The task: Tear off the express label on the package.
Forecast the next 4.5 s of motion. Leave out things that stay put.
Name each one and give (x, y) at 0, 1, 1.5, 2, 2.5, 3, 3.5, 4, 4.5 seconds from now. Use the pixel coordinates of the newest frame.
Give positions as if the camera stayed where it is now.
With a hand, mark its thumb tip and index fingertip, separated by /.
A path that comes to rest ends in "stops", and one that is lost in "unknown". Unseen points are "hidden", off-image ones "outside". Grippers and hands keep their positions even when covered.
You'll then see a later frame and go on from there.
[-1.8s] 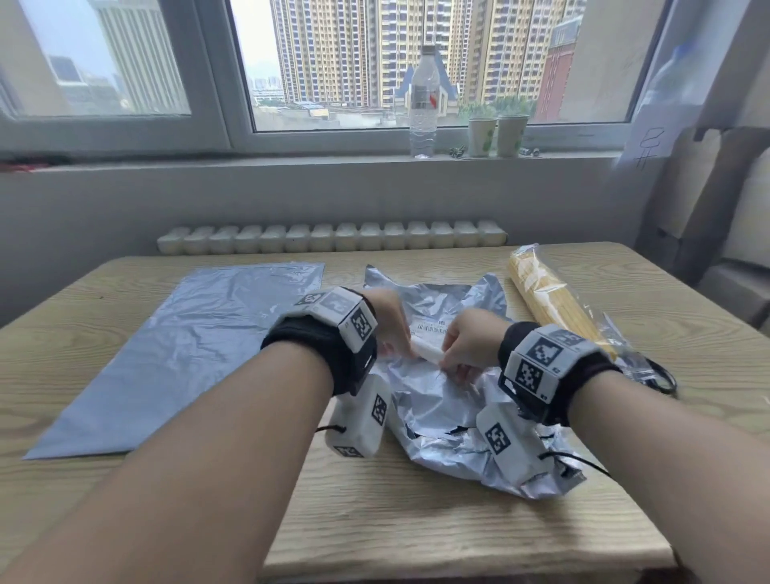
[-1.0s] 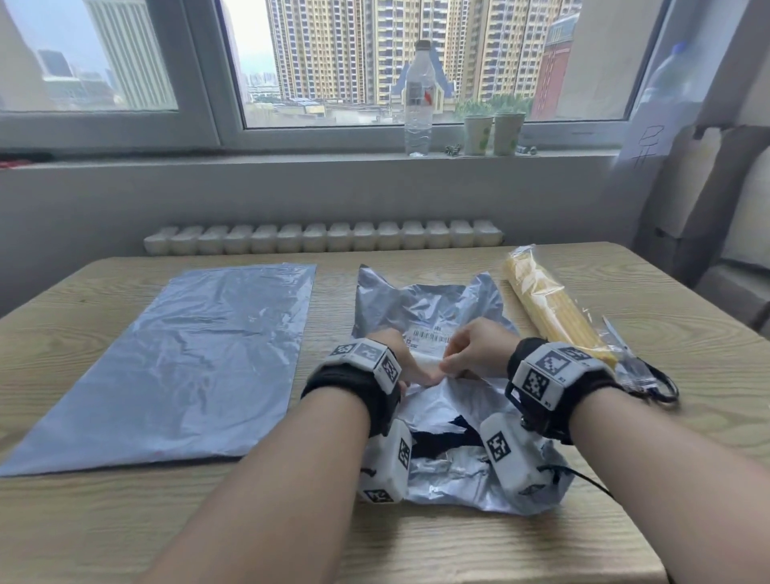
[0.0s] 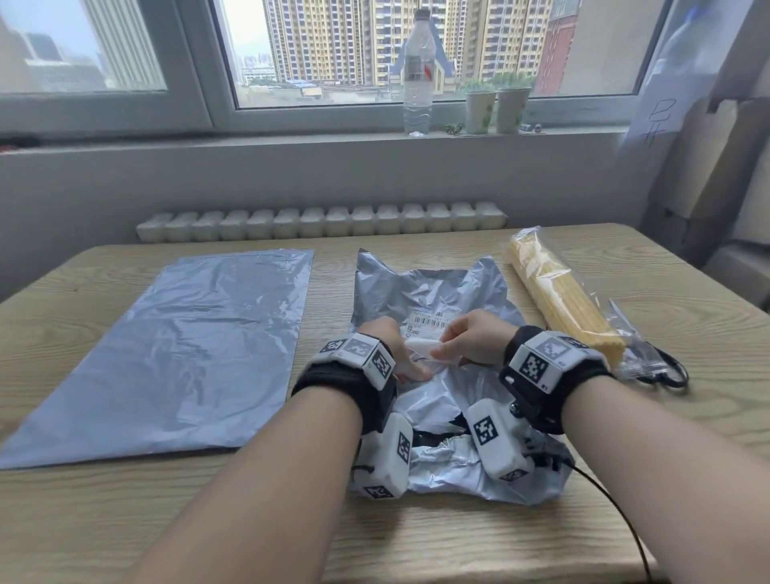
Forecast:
left hand: (431, 377)/(400, 362) (394, 342)/(389, 335) (411, 355)/(389, 347) (409, 357)/(388, 348) (420, 352)/(397, 353) (426, 363)/(411, 364) (424, 363)/(413, 364) (439, 353)/(404, 355) (444, 373)/(407, 359)
right hand: (427, 354)/(440, 356) (405, 343)/(428, 345) (416, 338)/(431, 339) (419, 334)/(432, 336) (421, 322)/(434, 338) (420, 335)/(434, 349) (422, 333)/(430, 346) (415, 338)/(433, 349) (437, 334)/(446, 340)

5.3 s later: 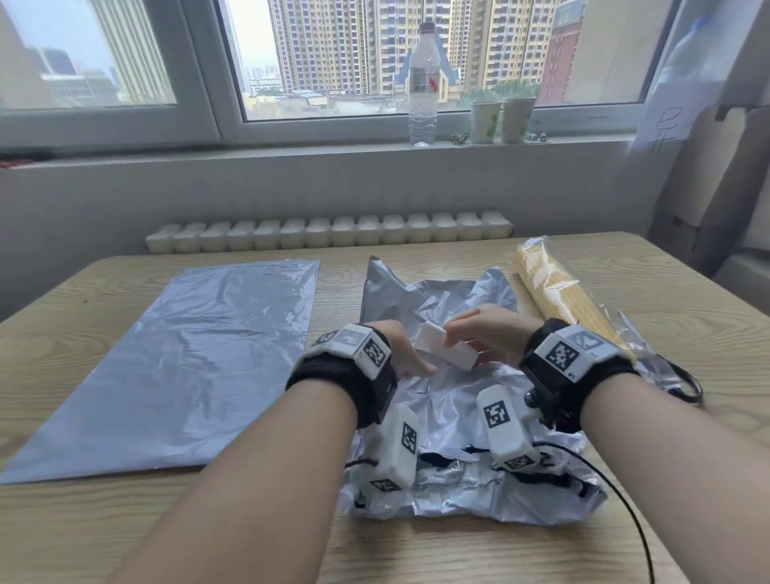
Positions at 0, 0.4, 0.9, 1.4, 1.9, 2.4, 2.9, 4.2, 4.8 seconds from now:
white barcode shipping label: (445, 346) (446, 357) (452, 351) (455, 348) (450, 339) (457, 328) (448, 338) (467, 332) (463, 334)
left hand: (435, 368)/(404, 365) (429, 369)/(393, 362) (427, 371)/(389, 363) (427, 371)/(395, 365) (452, 376)/(433, 366) (446, 389)/(427, 381) (436, 358)/(407, 349) (432, 332)/(430, 331) (443, 355)/(418, 349)
right hand: (440, 344)/(436, 345) (425, 343)/(445, 353) (441, 335)/(455, 343) (440, 317)/(451, 343) (447, 342)/(457, 349) (466, 323)/(469, 322) (431, 330)/(451, 339) (468, 318)/(467, 324) (458, 306)/(471, 316)

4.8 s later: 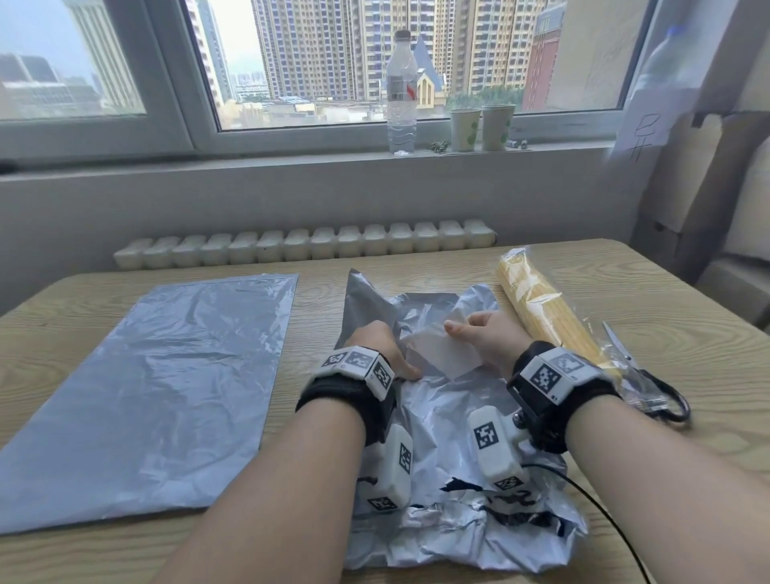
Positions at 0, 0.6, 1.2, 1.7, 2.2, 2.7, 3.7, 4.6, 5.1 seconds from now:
white barcode shipping label: (444, 352) (450, 327) (447, 327) (446, 320) (446, 315) (447, 312) (435, 271) (375, 305) (345, 247)
torn crumpled gray mailer bag: (443, 419) (443, 419) (449, 408) (445, 409) (445, 408) (445, 410) (451, 411) (440, 426) (410, 338)
left hand: (424, 375)/(398, 369) (416, 378)/(396, 370) (432, 351)/(404, 342) (424, 358)/(395, 350) (427, 359)/(398, 354) (428, 359)/(400, 355) (414, 239)/(426, 298) (376, 334)/(366, 298) (346, 281)/(335, 238)
right hand: (438, 323)/(452, 332) (462, 292)/(466, 307) (441, 299)/(450, 313) (452, 286)/(455, 295) (454, 277)/(458, 290) (460, 273)/(463, 286) (437, 258)/(444, 272) (417, 424)/(454, 412) (436, 251)/(429, 256)

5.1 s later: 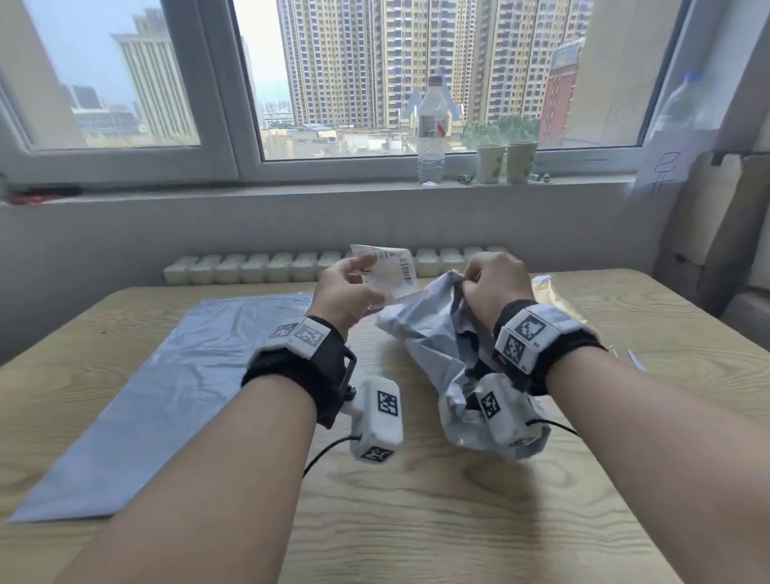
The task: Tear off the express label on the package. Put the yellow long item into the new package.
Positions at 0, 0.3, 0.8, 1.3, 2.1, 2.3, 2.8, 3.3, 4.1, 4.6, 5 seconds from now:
white barcode shipping label: (386, 271) (378, 263) (413, 286) (567, 371) (554, 448) (553, 442) (547, 432) (544, 432) stops
torn crumpled gray mailer bag: (451, 355) (429, 280) (411, 350) stops
smooth gray mailer bag: (186, 385) (186, 385) (186, 385) (186, 385) (186, 385) (186, 385) (186, 385) (186, 385) (212, 380) (186, 385) (176, 410)
left hand: (387, 302)/(377, 263) (380, 291)/(367, 252) (404, 318)/(403, 276) (551, 418)/(535, 348) (531, 430)/(528, 408) (529, 455)/(525, 415) (516, 455)/(511, 402) (366, 379)/(374, 378) (267, 437)/(265, 429) (151, 433)/(163, 415) (320, 392)/(308, 369)
right hand: (469, 277)/(462, 281) (460, 277)/(462, 259) (463, 284)/(463, 295) (592, 381)/(568, 347) (550, 452)/(530, 412) (549, 454)/(534, 414) (554, 425)/(542, 399) (445, 385)/(435, 387) (396, 395)/(393, 381) (316, 430)/(308, 383) (356, 390)/(356, 362)

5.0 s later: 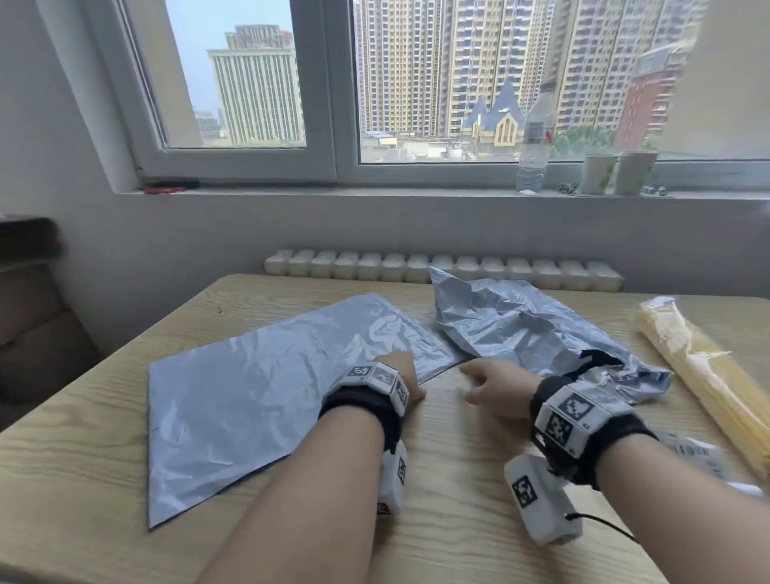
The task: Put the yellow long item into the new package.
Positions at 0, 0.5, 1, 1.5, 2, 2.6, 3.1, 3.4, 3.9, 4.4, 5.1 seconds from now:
smooth gray mailer bag: (283, 391) (301, 388) (279, 407) (278, 403) (299, 409) (297, 408) (286, 405) (275, 406) (269, 405) (288, 399) (297, 396)
long yellow item in clear wrap: (719, 383) (719, 383) (719, 383) (719, 383) (709, 369) (716, 335) (646, 311) (575, 385) (561, 401) (556, 438) (520, 411)
left hand: (423, 392)/(408, 367) (396, 427)/(399, 418) (459, 362)/(434, 382) (443, 364)/(456, 351) (462, 403)/(469, 399) (464, 407)/(477, 397) (448, 385)/(447, 337) (433, 361)/(409, 324) (438, 357)/(445, 325) (459, 366)/(459, 318) (467, 371)/(474, 377)
right hand: (466, 395)/(460, 366) (459, 369)/(462, 377) (445, 428)/(425, 384) (613, 350)/(607, 349) (689, 406)/(709, 362) (695, 368)/(732, 337) (623, 334)/(648, 315) (619, 424)/(604, 380) (609, 421)/(583, 389) (573, 468)/(594, 404) (576, 400)/(566, 401)

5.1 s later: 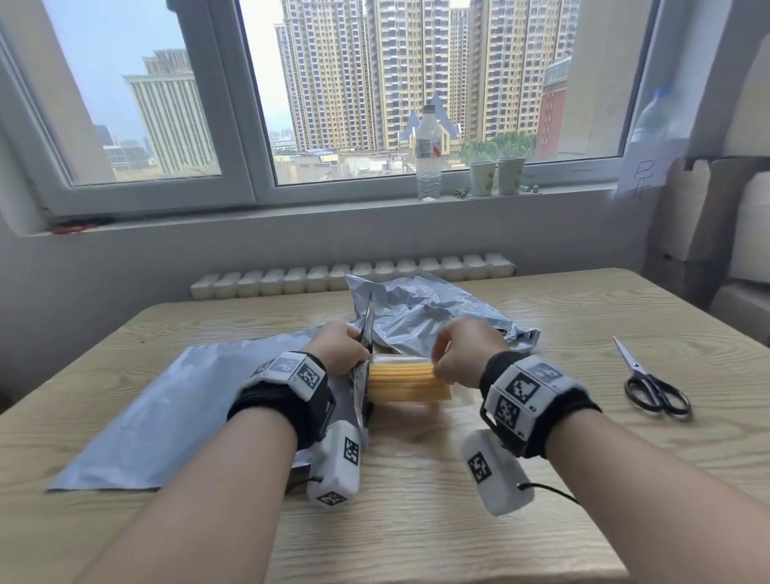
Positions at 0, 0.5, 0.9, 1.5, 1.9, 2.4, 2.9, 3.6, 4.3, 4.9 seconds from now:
smooth gray mailer bag: (214, 403) (223, 400) (224, 398) (236, 402) (232, 394) (231, 401) stops
long yellow item in clear wrap: (397, 380) (376, 384) hidden hidden hidden hidden hidden hidden hidden hidden
left hand: (363, 357)/(364, 360) (373, 354)/(379, 351) (367, 348)/(376, 344) (357, 380)/(371, 366) (393, 425)/(369, 386) (375, 397)/(372, 401) (371, 422)/(376, 413) (362, 390)/(364, 394) (357, 396)/(360, 394) (366, 402)/(366, 397)
right hand: (443, 365)/(433, 366) (408, 382)/(390, 375) (397, 406)/(358, 389) (378, 406)/(386, 413) (386, 371)/(386, 376) (399, 380)/(394, 382) (369, 418)/(387, 422) (388, 400)/(379, 396) (376, 405)/(374, 410) (371, 408)/(372, 413)

